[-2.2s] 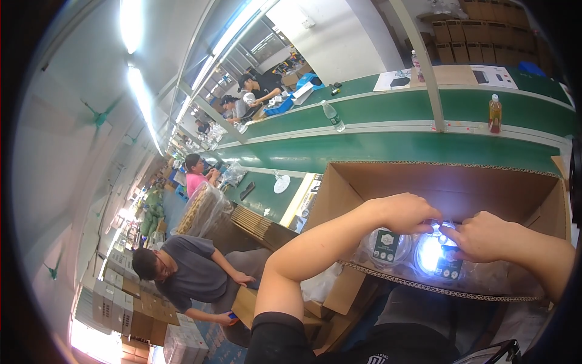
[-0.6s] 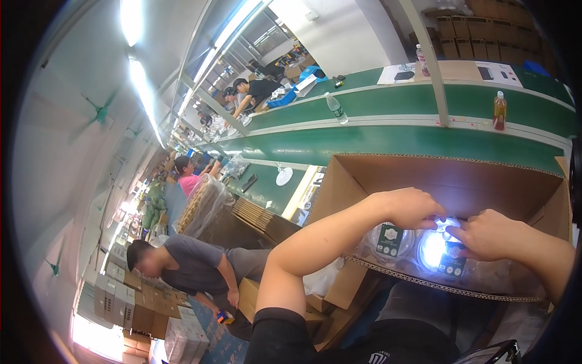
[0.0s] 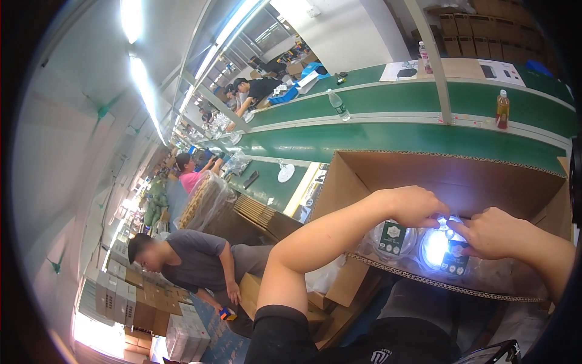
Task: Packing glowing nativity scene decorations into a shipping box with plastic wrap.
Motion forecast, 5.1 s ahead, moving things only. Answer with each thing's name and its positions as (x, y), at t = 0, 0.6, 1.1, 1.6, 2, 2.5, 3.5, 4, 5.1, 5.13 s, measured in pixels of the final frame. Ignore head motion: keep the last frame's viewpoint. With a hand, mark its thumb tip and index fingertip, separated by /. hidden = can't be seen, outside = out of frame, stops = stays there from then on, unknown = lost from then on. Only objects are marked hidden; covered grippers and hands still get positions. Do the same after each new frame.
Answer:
left hand: (434, 228)/(442, 219) (426, 230)/(434, 218) (415, 237)/(423, 218) (420, 239)/(427, 221) (413, 234)/(418, 214) (412, 237)/(422, 219) (420, 237)/(431, 224) (421, 238)/(430, 221) (416, 239)/(423, 225) (416, 239)/(423, 225)
right hand: (465, 253)/(456, 223) (466, 257)/(467, 236) (468, 255)/(469, 243) (470, 260)/(472, 251) (473, 241)/(476, 240) (470, 257)/(474, 247) (469, 261)/(473, 251) (469, 261)/(474, 251) (484, 246)/(484, 241) (486, 248)/(484, 243)

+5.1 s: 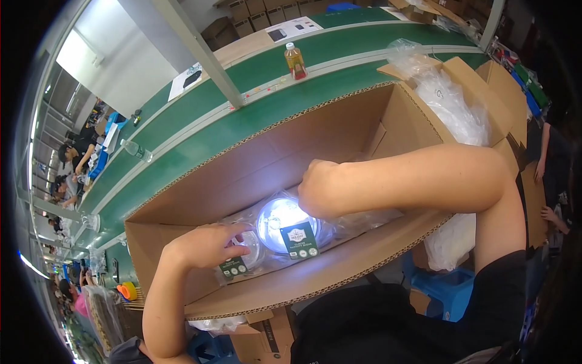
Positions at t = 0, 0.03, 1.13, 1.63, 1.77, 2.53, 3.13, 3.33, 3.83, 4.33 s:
clear plastic wrap liner: (350, 223) (351, 223) (348, 201) (349, 193) (339, 195) (339, 194) (339, 198) (337, 198) (341, 212) (326, 210)
left hand: (249, 251)/(250, 230) (249, 250)/(250, 230) (254, 251)/(253, 228) (256, 250)/(256, 227) (251, 256)/(250, 236) (254, 256)/(254, 230) (258, 253)/(258, 227) (251, 250)/(252, 228) (214, 227)/(233, 206) (229, 231)/(245, 210)
right hand: (329, 206)/(325, 200) (332, 206)/(328, 201) (361, 177)/(357, 172) (367, 203)/(365, 205) (385, 203)/(382, 203) (369, 228)/(354, 232) (372, 207)/(372, 208) (376, 203)/(373, 196) (346, 193)/(331, 185) (343, 210)/(323, 199)

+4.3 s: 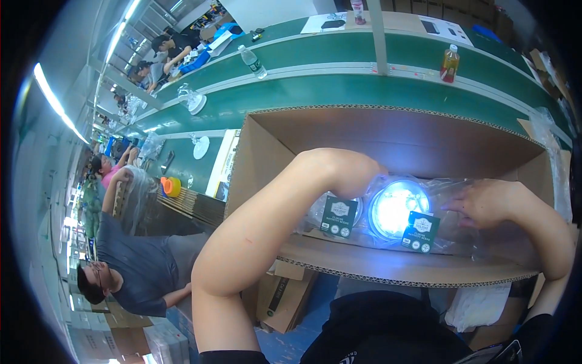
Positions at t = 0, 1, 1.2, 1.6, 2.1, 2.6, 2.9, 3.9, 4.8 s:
clear plastic wrap liner: (450, 218) (458, 228) (458, 230) (458, 242) (459, 247) stops
left hand: (362, 188)/(383, 176) (371, 200)/(375, 178) (370, 197)/(371, 176) (365, 197)/(370, 177) (363, 199)/(366, 182) (365, 200)/(364, 186) (364, 203)/(361, 188) (343, 174)/(337, 167) (333, 197)/(329, 189)
right hand: (462, 226)/(447, 206) (459, 220)/(444, 197) (459, 219)/(445, 197) (447, 226)/(439, 217) (442, 236)/(430, 229) (442, 234)/(430, 225) (443, 234)/(434, 223) (448, 213)/(442, 205) (436, 210)/(424, 203)

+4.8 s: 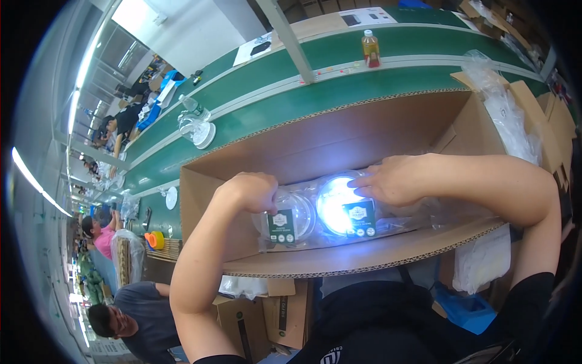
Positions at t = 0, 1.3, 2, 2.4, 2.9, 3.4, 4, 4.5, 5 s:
clear nativity cloche with white base: (197, 130) (197, 130) (197, 130) (197, 130) (197, 130) (252, 106) (266, 101) (235, 18) outside
left hand: (272, 212)/(269, 205) (280, 204)/(275, 202) (281, 203)/(276, 202) (278, 194)/(276, 193) (234, 87)/(234, 96) (240, 96)/(237, 85) (247, 87)/(248, 81) outside unknown
right hand: (371, 194)/(361, 191) (376, 196)/(361, 191) (378, 198)/(367, 195) (381, 199)/(368, 195) (374, 216)/(373, 212) (373, 219)/(370, 215) (369, 215)/(369, 211) (324, 92)/(331, 82) (419, 223)/(373, 81)

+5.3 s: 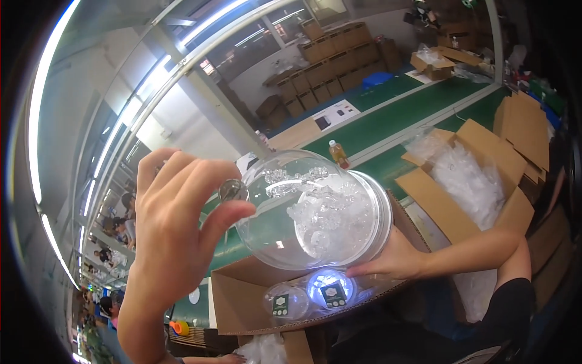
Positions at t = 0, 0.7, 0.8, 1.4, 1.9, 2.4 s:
clear nativity cloche with white base: (314, 211) (326, 206) (335, 198) (334, 254) (340, 234) (341, 249)
clear plastic wrap liner: (373, 287) (373, 287) (373, 287) (373, 287) (373, 287) (384, 267)
left hand: (251, 205)/(226, 180) (251, 219)/(245, 208) (242, 230)/(238, 217) (273, 273)/(265, 259) (291, 236)/(284, 233) (341, 235)/(330, 231)
right hand: (349, 277)/(348, 214) (370, 253)/(368, 205) (370, 252)/(370, 197) (375, 276)/(355, 277) (393, 251)/(383, 215) (406, 272)/(415, 261)

